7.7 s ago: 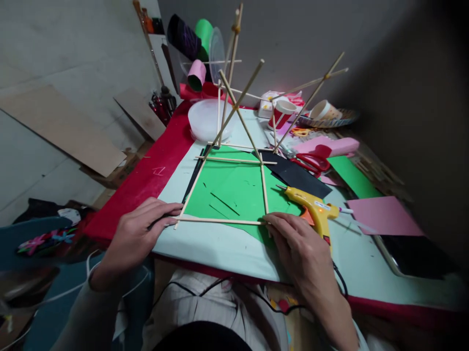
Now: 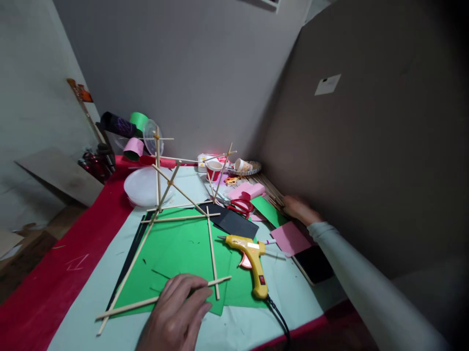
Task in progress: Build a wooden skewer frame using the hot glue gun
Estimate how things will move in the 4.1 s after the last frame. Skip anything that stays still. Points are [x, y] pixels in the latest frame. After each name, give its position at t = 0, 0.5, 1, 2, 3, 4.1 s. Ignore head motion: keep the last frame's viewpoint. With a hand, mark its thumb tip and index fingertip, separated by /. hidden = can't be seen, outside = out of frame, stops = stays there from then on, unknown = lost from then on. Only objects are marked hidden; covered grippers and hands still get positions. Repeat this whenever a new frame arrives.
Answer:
wooden skewer: hidden hidden [340, 146] [262, 194] [127, 266] [118, 252]
wooden skewer: hidden hidden [329, 174] [125, 293] [92, 272] [54, 252]

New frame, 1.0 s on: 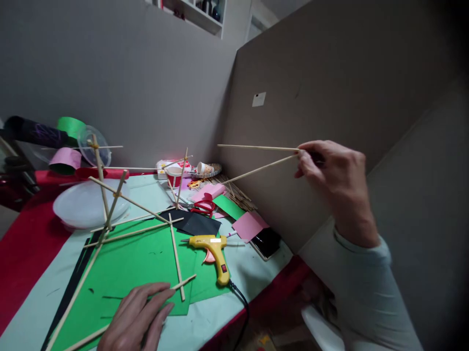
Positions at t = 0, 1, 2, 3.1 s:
yellow hot glue gun: [214, 250] [214, 250] [214, 247] [196, 249]
wooden skewer: [264, 147] [192, 191] [56, 296] [45, 287]
wooden skewer: [260, 169] [54, 325] outside outside
right hand: [297, 153]/[289, 154] [252, 186]/[259, 224] [218, 255]/[227, 259] [195, 261]/[185, 267]

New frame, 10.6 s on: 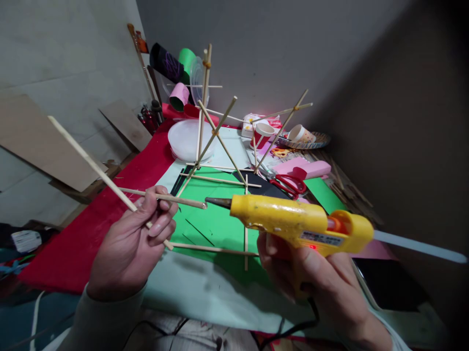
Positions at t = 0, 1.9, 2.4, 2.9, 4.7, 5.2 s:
yellow hot glue gun: [299, 228] hidden hidden hidden [303, 211] [303, 249]
wooden skewer: [160, 197] hidden [50, 219] [73, 214] [44, 198] [70, 174]
wooden skewer: [110, 182] hidden outside [22, 214] outside [89, 231]

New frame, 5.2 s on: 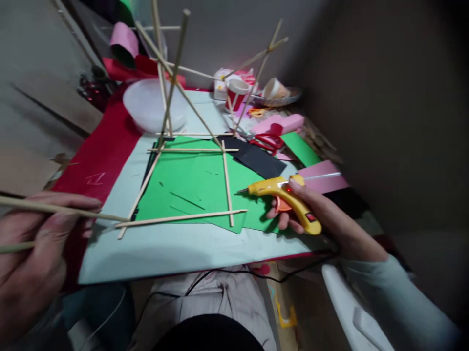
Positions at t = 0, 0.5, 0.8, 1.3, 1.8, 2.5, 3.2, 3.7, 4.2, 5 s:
wooden skewer: outside outside [13, 92] [151, 118] [187, 143] [192, 180] [195, 187] [159, 186] [153, 182] hidden
wooden skewer: [44, 215] [126, 198] [158, 192] [194, 185] [173, 207] [179, 237] [157, 240] [131, 232] [92, 219] [196, 172]
right hand: [285, 182]/[272, 211] [297, 187]/[311, 204] [155, 207]/[152, 186] [100, 207]/[106, 207] [136, 193]/[136, 192] [140, 212]/[129, 207] [130, 212]/[123, 214] [129, 216]/[123, 219] [126, 215]/[126, 219] unknown

